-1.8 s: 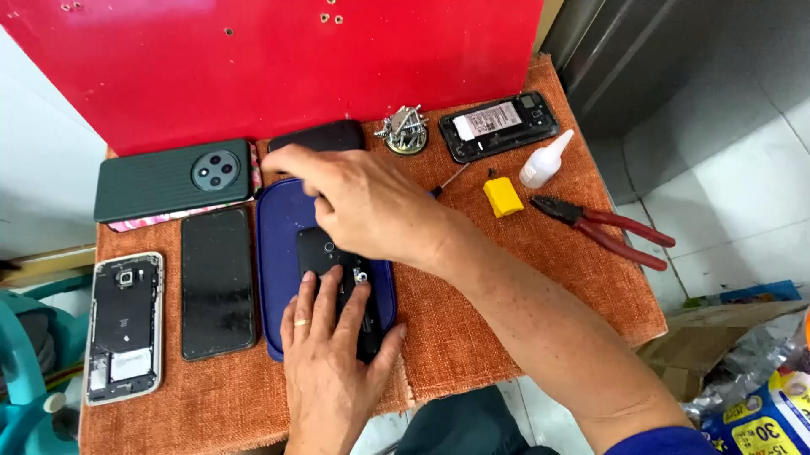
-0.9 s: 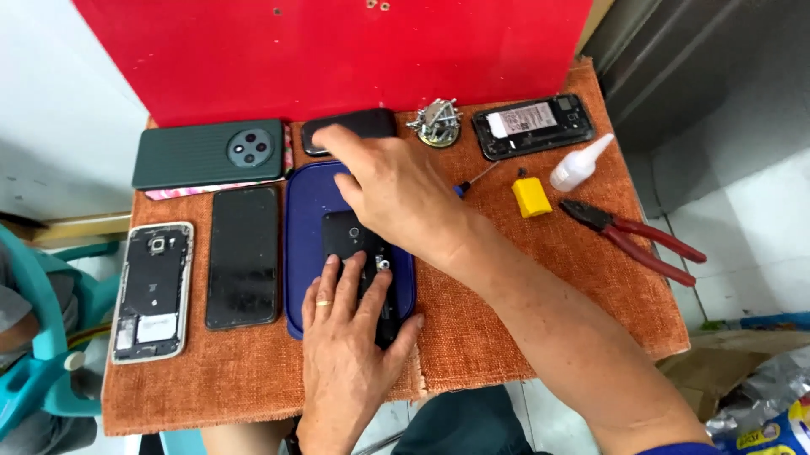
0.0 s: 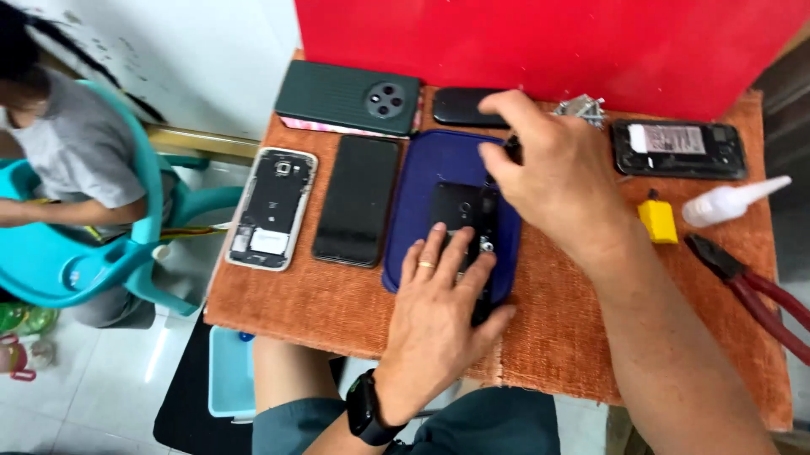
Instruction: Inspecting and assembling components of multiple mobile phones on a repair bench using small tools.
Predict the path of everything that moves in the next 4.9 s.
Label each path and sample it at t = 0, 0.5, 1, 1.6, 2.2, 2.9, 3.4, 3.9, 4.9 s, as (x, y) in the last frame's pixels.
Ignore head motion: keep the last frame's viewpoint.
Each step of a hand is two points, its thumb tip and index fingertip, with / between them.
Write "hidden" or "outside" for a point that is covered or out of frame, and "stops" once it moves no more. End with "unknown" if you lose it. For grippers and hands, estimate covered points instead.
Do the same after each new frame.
right hand: (489, 145)/(488, 107) (500, 162)/(474, 120) (489, 151)/(486, 113) (494, 156)/(475, 112) (501, 149)/(473, 109) (505, 155)/(486, 104) (494, 141)/(492, 109) (508, 148)/(490, 105) (487, 140)/(468, 116)

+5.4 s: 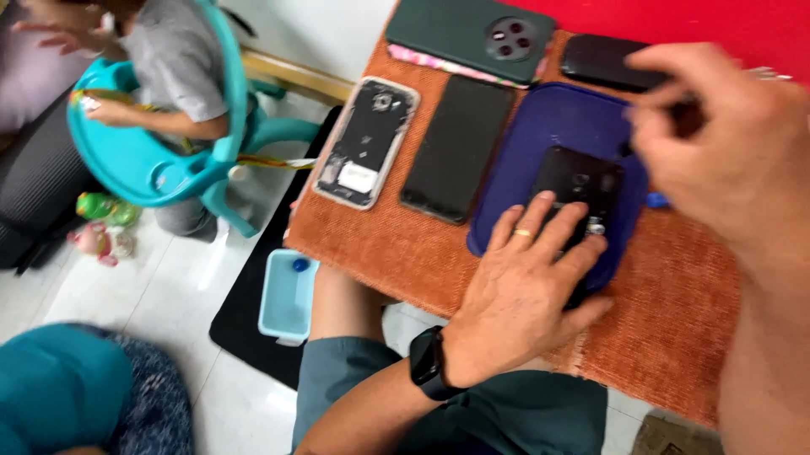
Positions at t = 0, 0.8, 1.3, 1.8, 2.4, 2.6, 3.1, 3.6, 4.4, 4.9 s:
black precision screwdriver: (664, 121) (669, 115) (665, 120) (672, 122) (653, 131) (664, 125) hidden hidden hidden (647, 127)
right hand: (648, 106)/(630, 62) (657, 125)/(634, 57) (633, 109)/(648, 62) (632, 107)/(654, 58) (621, 131)/(615, 71) (667, 135)/(618, 73) (631, 123)/(611, 72) (630, 112)/(635, 74) (634, 104)/(651, 67) (633, 120)/(626, 79)

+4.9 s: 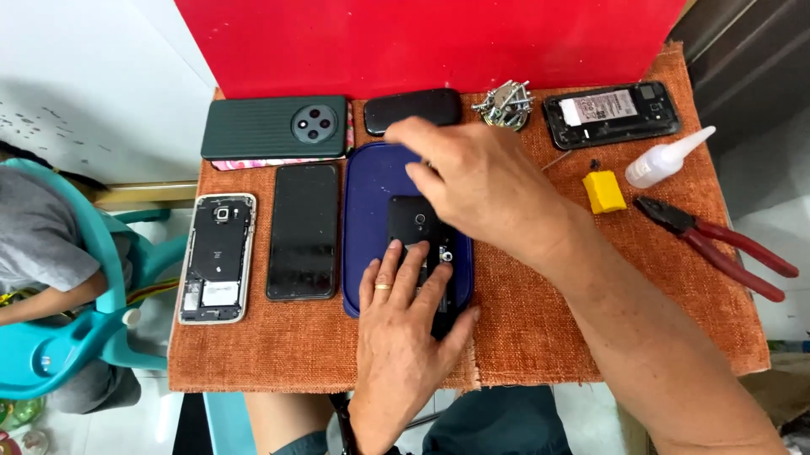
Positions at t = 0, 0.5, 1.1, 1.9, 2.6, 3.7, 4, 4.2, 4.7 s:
right hand: (416, 162)/(392, 136) (421, 158)/(404, 131) (420, 153)/(397, 118) (399, 195)/(356, 196) (425, 159)/(385, 133) (418, 160)/(387, 129) (425, 162)/(384, 121) (411, 163)/(385, 110) (421, 177)/(355, 140)

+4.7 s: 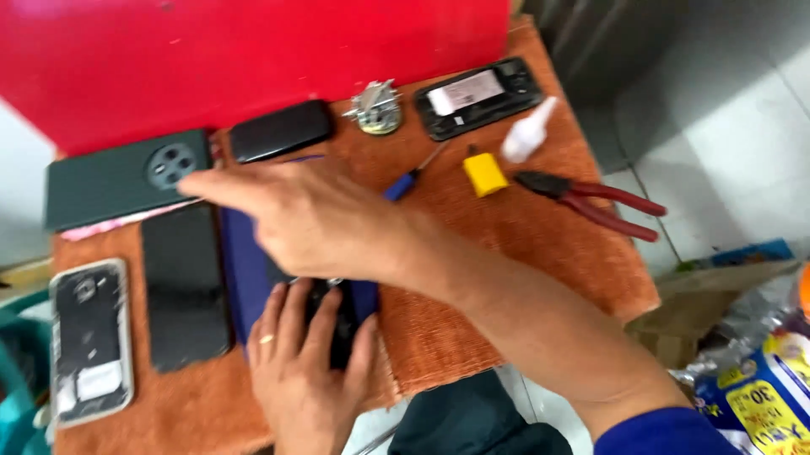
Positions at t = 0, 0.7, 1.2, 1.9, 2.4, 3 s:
black precision screwdriver: (276, 187) (268, 191) (283, 187) (278, 199) (275, 205) (287, 203)
right hand: (278, 205)/(185, 183) (277, 196)/(198, 167) (269, 189)/(223, 161) (271, 185)/(197, 174) (264, 202)/(195, 176) (271, 203)/(210, 176)

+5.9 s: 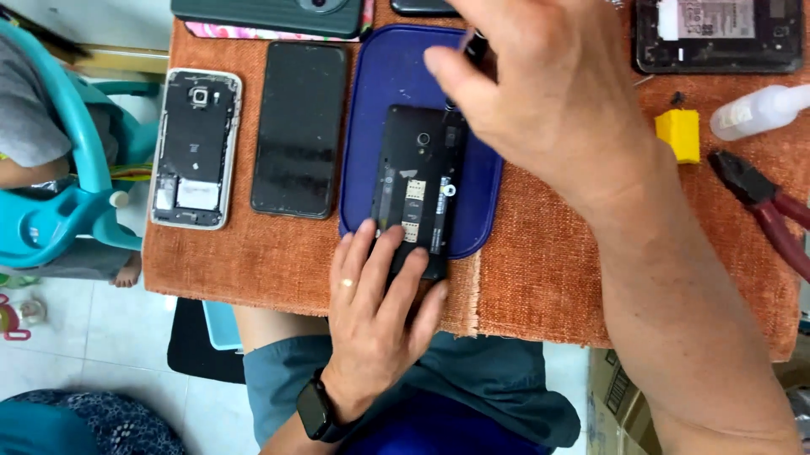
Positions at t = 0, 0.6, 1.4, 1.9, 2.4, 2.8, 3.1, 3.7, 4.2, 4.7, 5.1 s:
black precision screwdriver: (473, 51) (469, 55) (499, 121) (490, 143) (484, 124) (479, 115) (471, 109) (472, 144) (485, 140) (472, 154) (487, 138)
left hand: (445, 283)/(423, 254) (426, 297)/(424, 262) (423, 296)/(421, 262) (422, 296)/(423, 262) (417, 293)/(420, 262) (415, 298)/(417, 266) (417, 301)/(419, 265) (425, 300)/(424, 262) (421, 300)/(421, 264) stops
right hand: (441, 44)/(472, 47) (446, 49)/outside (469, 100)/(450, 65) (454, 117)/(427, 86) (452, 119)/(442, 70) (455, 131)/(432, 86) (460, 128)/(419, 87) (466, 148)/(434, 142) (452, 129)/(497, 166) (464, 161)/(401, 144) (466, 150)/(435, 125)

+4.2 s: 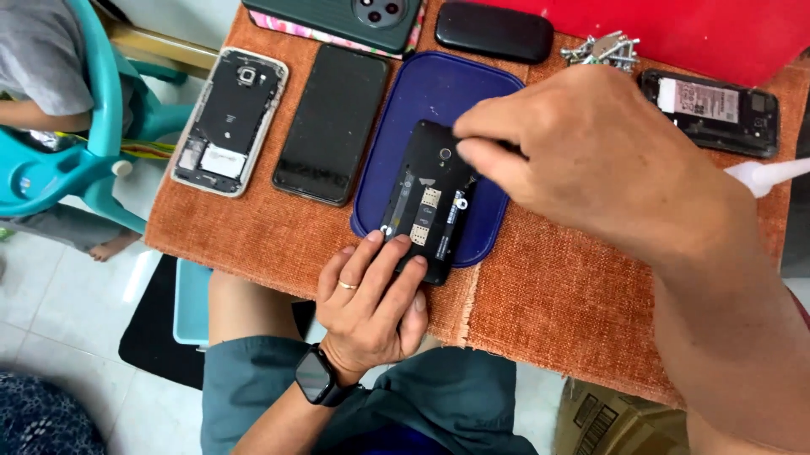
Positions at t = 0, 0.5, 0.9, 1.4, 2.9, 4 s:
black precision screwdriver: (506, 148) (492, 160) (505, 153) (503, 148) (498, 167) (510, 145)
right hand: (478, 135)/(514, 172) (484, 166)/(430, 141) (485, 160)/(461, 133) (483, 162)/(432, 117) (482, 174)/(436, 145) (480, 158)/(450, 124)

